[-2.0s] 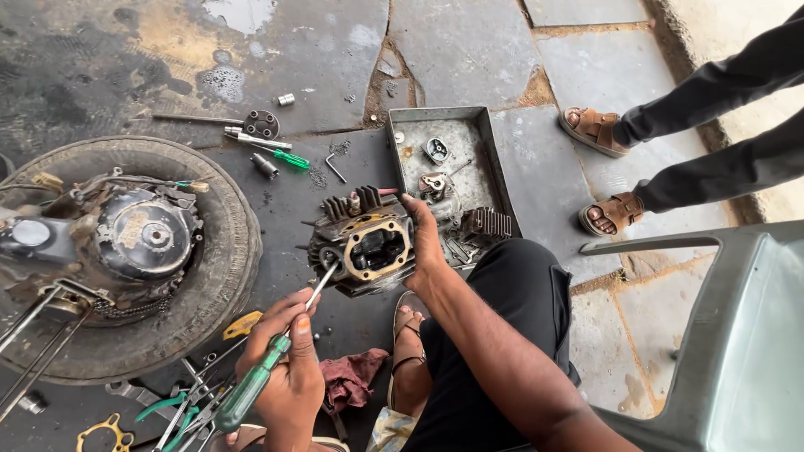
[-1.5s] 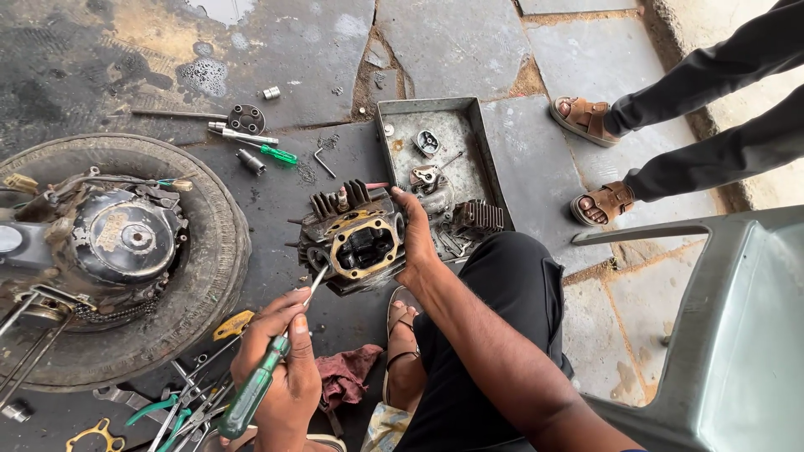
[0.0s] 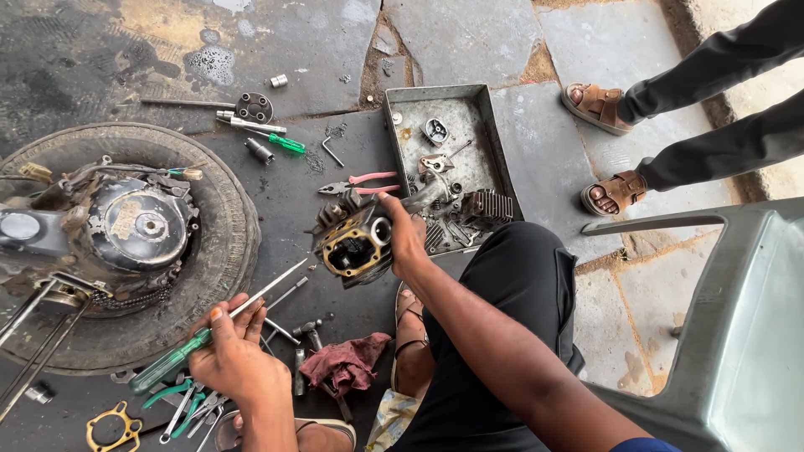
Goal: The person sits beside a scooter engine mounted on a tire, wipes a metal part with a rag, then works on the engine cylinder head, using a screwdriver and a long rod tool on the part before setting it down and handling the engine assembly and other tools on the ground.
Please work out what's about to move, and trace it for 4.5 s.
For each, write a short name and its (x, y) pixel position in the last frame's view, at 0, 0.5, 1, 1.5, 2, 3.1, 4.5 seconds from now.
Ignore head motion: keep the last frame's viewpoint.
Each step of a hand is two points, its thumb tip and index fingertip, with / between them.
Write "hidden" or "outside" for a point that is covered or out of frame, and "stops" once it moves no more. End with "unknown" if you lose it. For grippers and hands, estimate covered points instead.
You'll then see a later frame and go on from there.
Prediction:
engine cylinder head: (354, 241) (344, 241) (359, 231) (359, 224) (357, 230) (386, 202) (345, 274)
dark green screwdriver: (201, 339) (225, 338) (226, 334) (232, 333) (231, 336) (242, 311) (292, 318)
left hand: (218, 310)/(229, 304) (235, 312)/(241, 306) (240, 305)/(245, 300) (245, 304)/(249, 301) (243, 308)/(249, 305) (199, 319)/(202, 310) (296, 326)/(290, 325)
right hand: (383, 199)/(378, 210) (331, 254)/(357, 223) (345, 234)/(377, 217) (354, 219)/(380, 208) (354, 229)/(365, 219) (441, 142)/(390, 163) (371, 239)/(372, 256)

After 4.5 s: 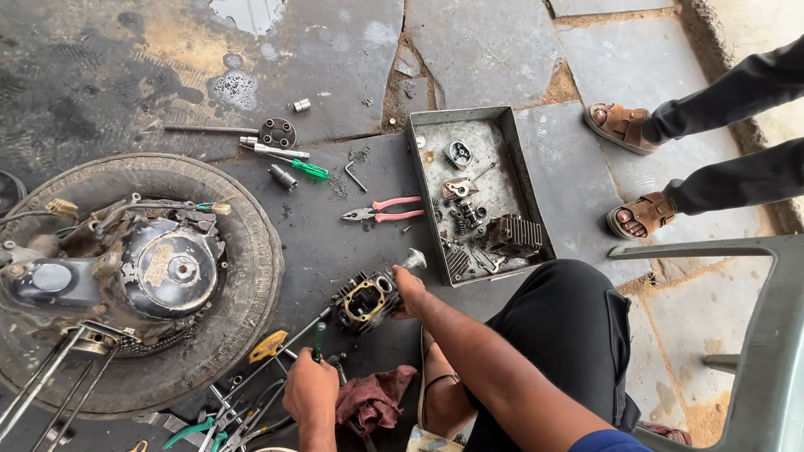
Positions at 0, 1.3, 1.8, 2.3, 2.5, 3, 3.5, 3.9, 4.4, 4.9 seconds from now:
bright green screwdriver: (299, 166) (299, 166) (300, 154) (333, 288) (376, 296) (395, 419) outside outside outside outside
red rag: (374, 398) hidden hidden hidden (406, 436) stops
right hand: (395, 266)/(395, 282) (339, 286)/(350, 298) (328, 180)/(327, 171) (367, 303)/(374, 305) (371, 240)/(366, 261) (403, 195)/(396, 219) (405, 337)/(390, 331) (417, 381)/(391, 381) (411, 375)/(402, 363) (395, 389)/(397, 383)

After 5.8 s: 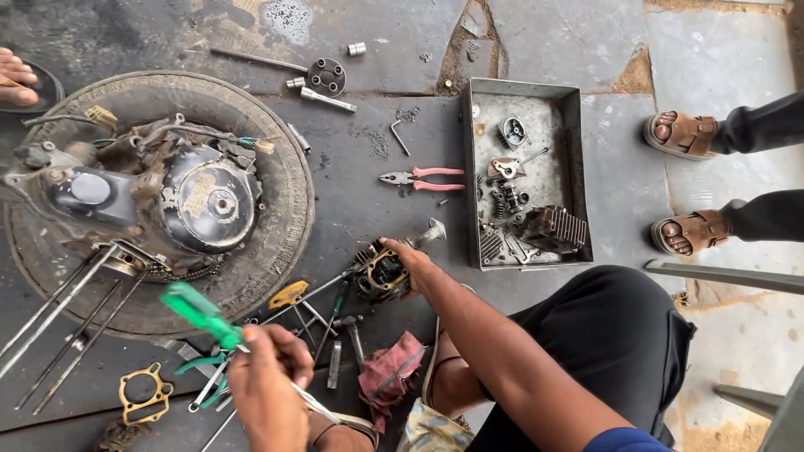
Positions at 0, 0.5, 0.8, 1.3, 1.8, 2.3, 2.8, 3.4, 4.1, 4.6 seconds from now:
engine cylinder head: (382, 271) (391, 245) (413, 244) (426, 238) (423, 242) (419, 242) (417, 243) (404, 253) stops
bright green screwdriver: (232, 338) (218, 327) (279, 416) (403, 400) (386, 374) (394, 378) (386, 374) (280, 338) (297, 354) (317, 349)
left hand: (258, 328)/(290, 340) (303, 308)/(301, 300) (351, 345)/(331, 341) (426, 329)/(420, 328) (419, 313)/(405, 307) (422, 310)/(411, 307) (419, 308)/(405, 303) (355, 282)/(341, 287) (362, 283)/(347, 293) (373, 280)/(362, 290)
right hand: (383, 238)/(393, 255) (413, 215)/(396, 244) (469, 200)/(416, 227) (489, 202)/(430, 223) (485, 205)/(432, 224) (478, 203)/(425, 230) (475, 205)/(423, 230) (437, 214)/(405, 239) stops

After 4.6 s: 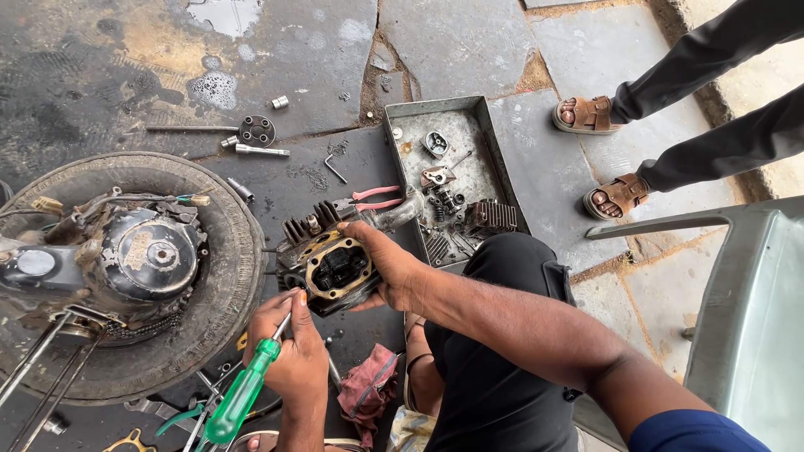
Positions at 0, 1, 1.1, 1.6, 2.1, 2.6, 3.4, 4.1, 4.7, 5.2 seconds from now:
bright green screwdriver: (256, 367) (262, 372) (278, 370) (276, 369) (256, 375) (235, 370) (284, 391) (303, 383) (298, 380) (280, 383)
left hand: (300, 293)/(291, 305) (290, 291)/(282, 310) (301, 291)/(291, 303) (305, 302)/(299, 301) (296, 294)/(285, 293) (290, 291)/(295, 302) (307, 317)/(301, 308) (324, 302)/(320, 302) (318, 307)/(312, 301) (312, 312)/(306, 304)
right hand: (347, 225)/(335, 252) (348, 226)/(333, 252) (348, 223)/(336, 247) (351, 219)/(336, 247) (352, 219)/(333, 248) (346, 225)/(333, 244) (362, 208)/(338, 239) (358, 211)/(334, 251) stops

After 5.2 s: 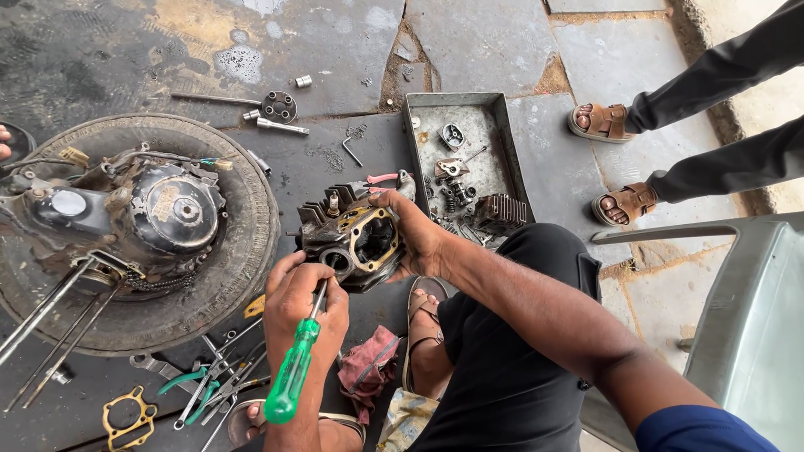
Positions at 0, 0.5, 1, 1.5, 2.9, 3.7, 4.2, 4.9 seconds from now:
engine cylinder head: (352, 239) (356, 234) (358, 235) (358, 232) (364, 230) (366, 227) (364, 227) (359, 234)
bright green screwdriver: (300, 347) (317, 347) (337, 337) (305, 322) (280, 329) (336, 330) (329, 324) (311, 324)
right hand: (379, 197)/(355, 229) (379, 191)/(357, 231) (377, 197)/(356, 231) (375, 198)/(355, 226) (366, 204)/(376, 227) (357, 206)/(389, 220) (354, 211)/(389, 220) (360, 214)/(392, 229)

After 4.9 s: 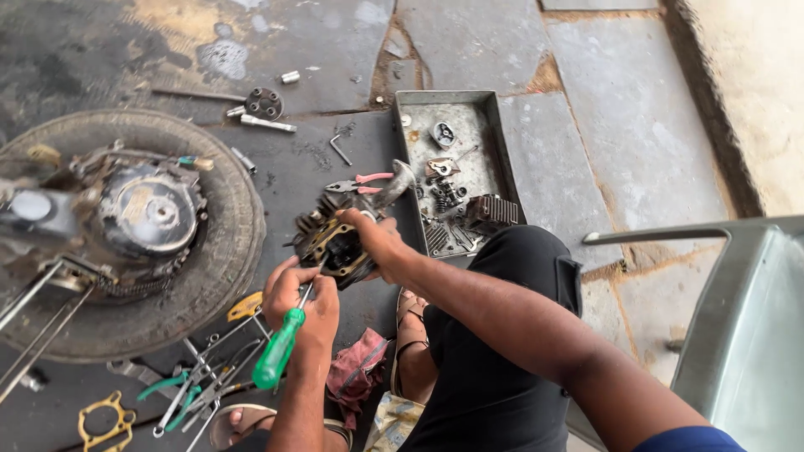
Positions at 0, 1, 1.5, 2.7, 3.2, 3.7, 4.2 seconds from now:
engine cylinder head: (337, 239) (341, 281) (333, 274) stops
bright green screwdriver: (288, 330) (252, 340) (269, 326) (290, 331) (289, 329) (289, 325) (269, 319)
left hand: (315, 276)/(312, 274) (287, 334)/(292, 341) (294, 332)/(293, 335) (304, 348)/(299, 347) (304, 351)/(302, 349) (304, 349)/(298, 347) (274, 355)/(267, 353)
right hand: (341, 216)/(376, 231) (356, 252)/(345, 277) (357, 243)/(342, 271) (316, 274)/(327, 244) outside/(505, 447) unknown

